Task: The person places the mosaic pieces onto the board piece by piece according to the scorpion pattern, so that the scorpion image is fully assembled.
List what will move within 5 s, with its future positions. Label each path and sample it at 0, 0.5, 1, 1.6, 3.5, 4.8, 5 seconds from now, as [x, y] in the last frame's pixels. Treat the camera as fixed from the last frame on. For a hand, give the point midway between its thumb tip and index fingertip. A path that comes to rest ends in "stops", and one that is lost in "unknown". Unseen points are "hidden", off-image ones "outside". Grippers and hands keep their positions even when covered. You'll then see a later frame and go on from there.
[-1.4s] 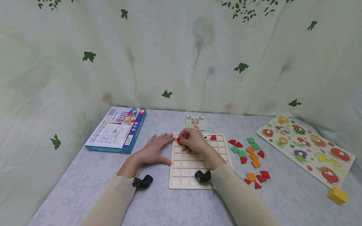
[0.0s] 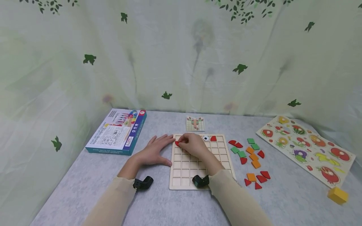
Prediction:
green square tile: [235, 150] [235, 150] [235, 150] hidden [234, 149] [223, 144] [221, 143]
right hand: [173, 143] [174, 146] [187, 145] [209, 144] [226, 149] [217, 145] [215, 144]

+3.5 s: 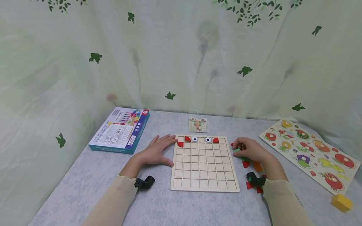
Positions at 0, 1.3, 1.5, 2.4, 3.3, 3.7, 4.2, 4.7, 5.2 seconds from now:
green square tile: [236, 151] [226, 146] [224, 145] [212, 144] [191, 143] [190, 144] stops
right hand: [228, 151] [219, 147] [218, 146] [206, 145] [185, 142] stops

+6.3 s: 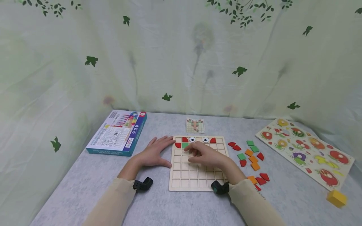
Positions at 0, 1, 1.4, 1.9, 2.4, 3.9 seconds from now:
right hand: [181, 155] [207, 137] [218, 136] [227, 137] [226, 143] [226, 138]

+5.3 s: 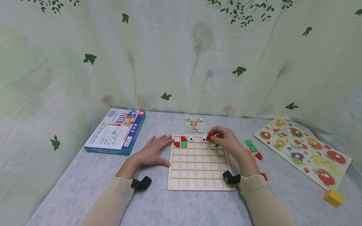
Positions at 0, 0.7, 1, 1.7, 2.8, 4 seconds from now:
red quarter-circle tile: [209, 137] [196, 141] [194, 143] [194, 145] stops
right hand: [204, 135] [190, 140] [187, 142] [188, 144] [189, 149] [209, 138]

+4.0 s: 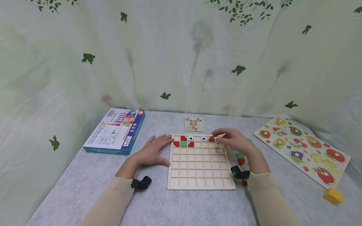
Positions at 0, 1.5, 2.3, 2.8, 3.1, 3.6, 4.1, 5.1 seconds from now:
orange square tile: [247, 151] [247, 151] [249, 151] [247, 150] [246, 147] [243, 143] [233, 135] [208, 141]
right hand: [208, 137] [239, 149] [241, 151] [241, 150] [238, 148] [235, 144] [226, 137] [199, 140]

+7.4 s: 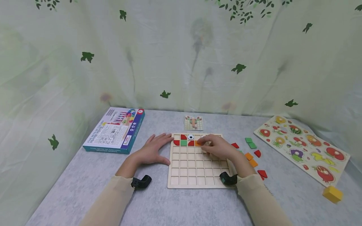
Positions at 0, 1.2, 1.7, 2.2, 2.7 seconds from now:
right hand: [194, 145] [227, 140] [229, 144] stops

